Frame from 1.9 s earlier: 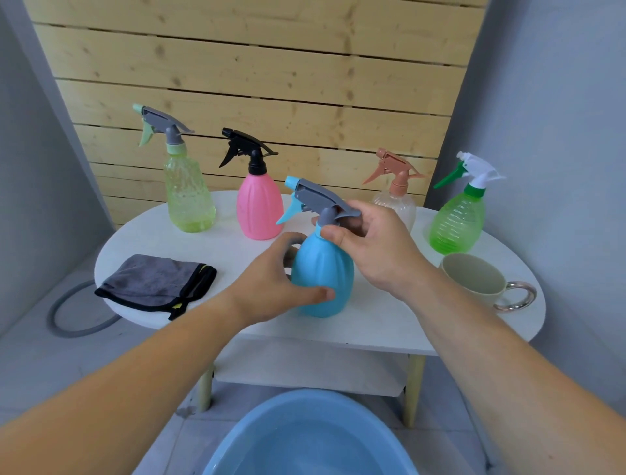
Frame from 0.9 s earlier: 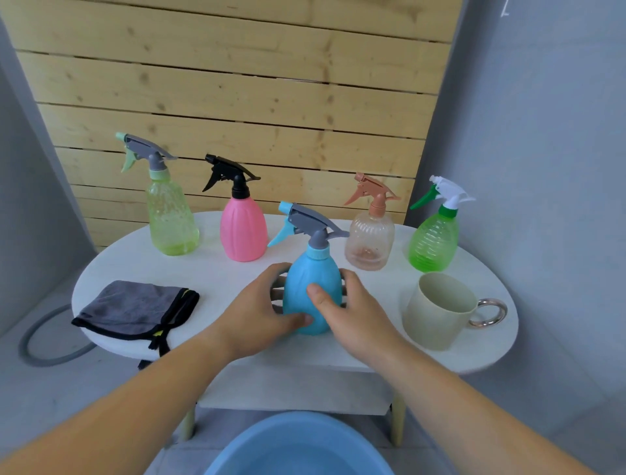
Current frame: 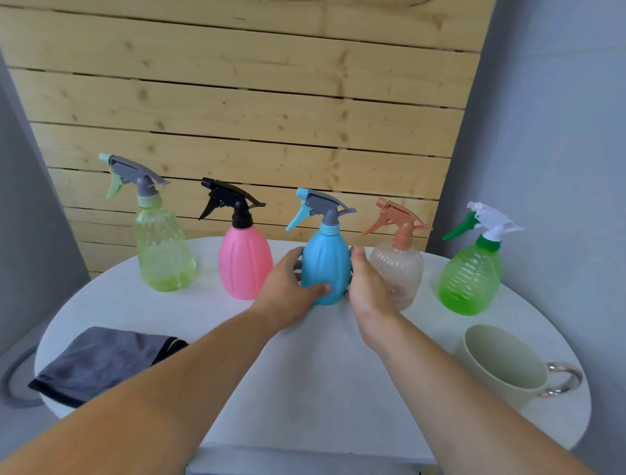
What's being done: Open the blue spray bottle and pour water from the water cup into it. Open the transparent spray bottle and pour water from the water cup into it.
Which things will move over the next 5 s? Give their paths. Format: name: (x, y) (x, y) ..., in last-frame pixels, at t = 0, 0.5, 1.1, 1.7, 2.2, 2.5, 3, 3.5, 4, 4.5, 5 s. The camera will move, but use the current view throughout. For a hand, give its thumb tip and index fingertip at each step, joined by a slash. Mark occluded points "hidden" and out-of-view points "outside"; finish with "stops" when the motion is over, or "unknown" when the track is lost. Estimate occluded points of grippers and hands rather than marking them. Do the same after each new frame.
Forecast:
transparent ribbed bottle: (397, 274) (389, 280) (397, 312) outside outside outside outside outside outside outside outside
orange spray head with tube: (400, 219) (392, 214) (421, 215) (440, 372) (419, 389) (384, 390) (447, 302) (411, 319) (368, 346) (357, 364) (357, 364)
left hand: (330, 286)/(310, 247) (326, 293)/(291, 263) (408, 353)/(351, 266) outside unknown
right hand: (356, 248)/(333, 251) (397, 210)/(405, 202) (428, 227)/(425, 217) (421, 473)/outside outside/(412, 448) outside/(373, 436) (441, 362)/(431, 327) (384, 347)/(391, 354) (352, 370)/(381, 354) (522, 331)/(497, 309) (558, 402)/(551, 368)

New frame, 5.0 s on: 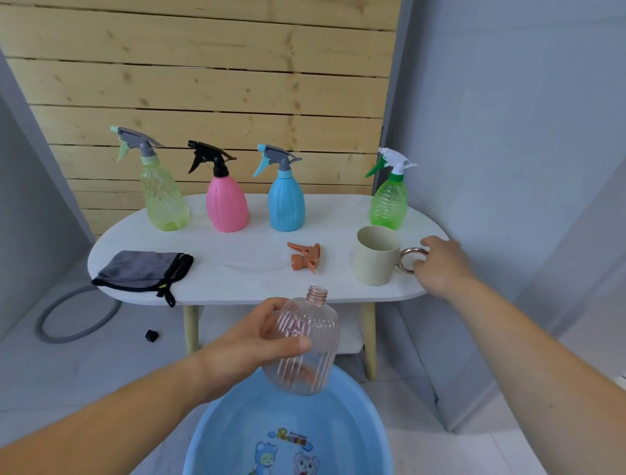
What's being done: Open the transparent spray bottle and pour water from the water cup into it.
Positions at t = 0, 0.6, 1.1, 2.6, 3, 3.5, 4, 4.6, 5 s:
transparent ribbed bottle: (302, 345) (265, 403) (257, 454) (256, 442) (235, 405) (220, 387) (244, 384) stops
cream mug with ring handle: (377, 255) (312, 339) (306, 431) (302, 449) (284, 408) (281, 331) (261, 310) stops
left hand: (309, 349)/(304, 314) (267, 416)/(272, 364) (265, 473)/(260, 412) (265, 457)/(256, 402) (242, 427)/(238, 369) (225, 415)/(226, 342) (247, 411)/(248, 340) (253, 412)/(249, 346) (252, 413)/(249, 348)
right hand: (418, 260)/(422, 246) (360, 335)/(362, 354) (325, 420)/(334, 442) (318, 434)/(329, 456) (313, 393)/(321, 416) (342, 310)/(345, 339) (330, 297)/(332, 319) (330, 297)/(332, 319) (329, 298)/(329, 315)

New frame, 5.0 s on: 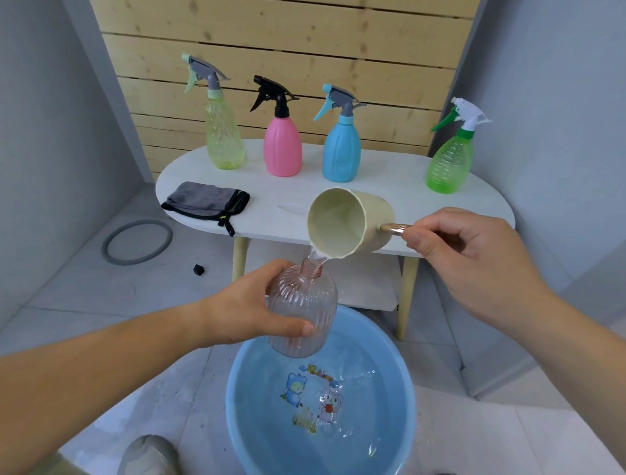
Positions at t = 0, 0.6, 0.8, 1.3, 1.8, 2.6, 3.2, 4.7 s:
transparent ribbed bottle: (303, 310) (305, 313) (304, 313) (305, 314) (307, 313) (297, 309) (303, 331) (287, 313)
cream mug with ring handle: (349, 223) (353, 216) (353, 213) (355, 208) (353, 201) (338, 227) (343, 366) (330, 346)
left hand: (309, 331)/(306, 278) (313, 335)/(309, 280) (313, 335)/(308, 279) (313, 335)/(309, 282) (315, 334)/(310, 277) (309, 331)/(300, 278) (309, 357)/(308, 299) (292, 334)/(292, 281)
right hand: (404, 230)/(404, 244) (408, 228)/(406, 236) (408, 227)/(405, 235) (410, 228)/(409, 232) (407, 231)/(407, 236) (389, 242)/(385, 263) (360, 356)/(364, 376) (352, 349)/(357, 369)

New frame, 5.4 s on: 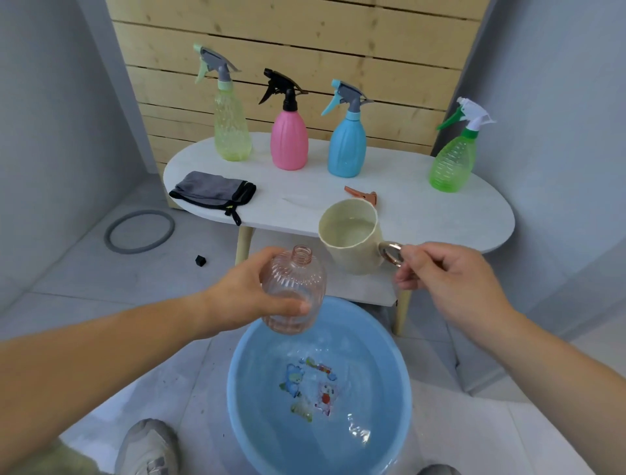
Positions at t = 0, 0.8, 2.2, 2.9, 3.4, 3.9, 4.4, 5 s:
transparent ribbed bottle: (293, 291) (303, 294) (306, 296) (307, 297) (307, 297) (306, 296) (306, 300) (308, 304)
cream mug with ring handle: (352, 235) (347, 221) (357, 213) (358, 207) (356, 199) (354, 213) (343, 343) (350, 368)
left hand: (306, 313)/(297, 261) (315, 319)/(305, 264) (315, 316)/(309, 264) (317, 317)/(310, 265) (318, 318)/(309, 265) (317, 316)/(309, 264) (318, 321)/(309, 267) (318, 327)/(313, 278)
right hand: (405, 247)/(399, 274) (396, 238)/(394, 254) (404, 235)/(398, 243) (406, 235)/(403, 243) (401, 238)/(405, 242) (394, 245)/(395, 255) (365, 331)/(367, 353) (363, 364)/(363, 380)

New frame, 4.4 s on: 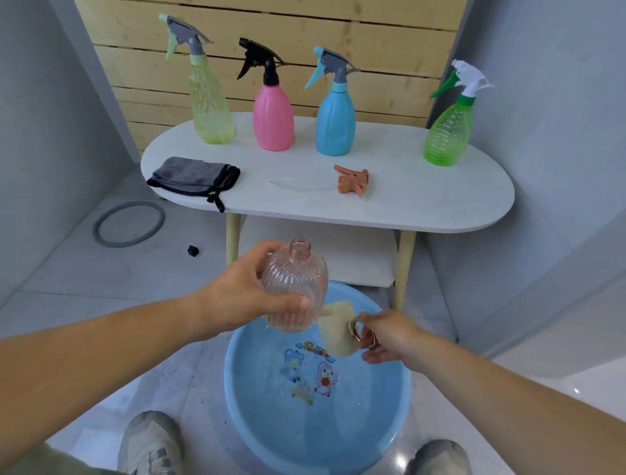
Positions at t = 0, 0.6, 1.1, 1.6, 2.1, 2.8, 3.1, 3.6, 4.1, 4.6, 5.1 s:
transparent ribbed bottle: (294, 287) (297, 291) (290, 289) (284, 289) (278, 276) (296, 282) (297, 281) stops
cream mug with ring handle: (338, 328) (348, 352) (347, 348) (337, 329) (341, 268) (341, 199) (344, 199) stops
left hand: (306, 309)/(297, 253) (309, 315)/(302, 263) (300, 312)/(296, 261) (295, 310)/(289, 258) (290, 297)/(283, 244) (308, 302)/(299, 248) (310, 300)/(300, 246) (310, 299)/(301, 247) stops
right hand: (360, 315)/(363, 337) (361, 347)/(361, 363) (358, 338)/(358, 354) (351, 329)/(355, 349) (380, 275)/(377, 299) (408, 217)/(401, 238) (409, 219)/(402, 236) (405, 217)/(402, 231) (403, 213)/(401, 228) (407, 214)/(401, 223) (405, 218)/(398, 228)

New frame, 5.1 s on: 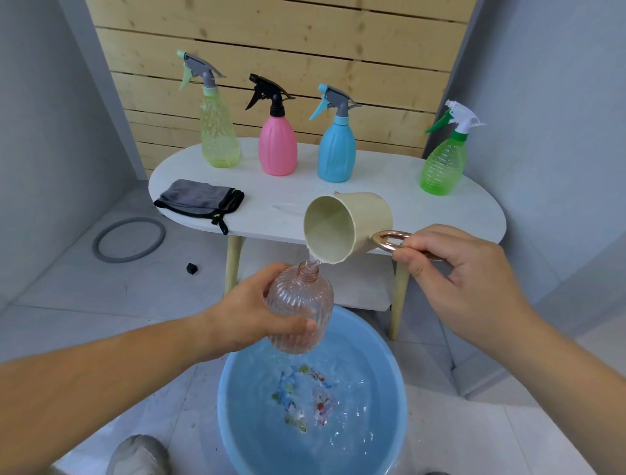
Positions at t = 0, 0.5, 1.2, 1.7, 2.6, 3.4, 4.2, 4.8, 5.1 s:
transparent ribbed bottle: (299, 309) (299, 309) (300, 309) (300, 309) (296, 310) (299, 297) (342, 257) stops
cream mug with ring handle: (346, 227) (345, 226) (344, 224) (343, 226) (366, 280) (379, 260) (438, 200) stops
left hand: (311, 328)/(304, 275) (310, 327)/(304, 275) (311, 328)/(304, 274) (312, 329)/(303, 274) (310, 332)/(302, 277) (319, 316)/(306, 263) (355, 275)/(345, 228) (360, 273)/(345, 227) (355, 272)/(343, 227)
right hand: (401, 251)/(395, 259) (398, 251)/(392, 259) (397, 253)/(392, 258) (392, 256)/(390, 263) (385, 303)/(384, 303) (428, 252)/(423, 264) (481, 213)/(467, 224) (483, 214)/(474, 218) (494, 192)/(490, 201)

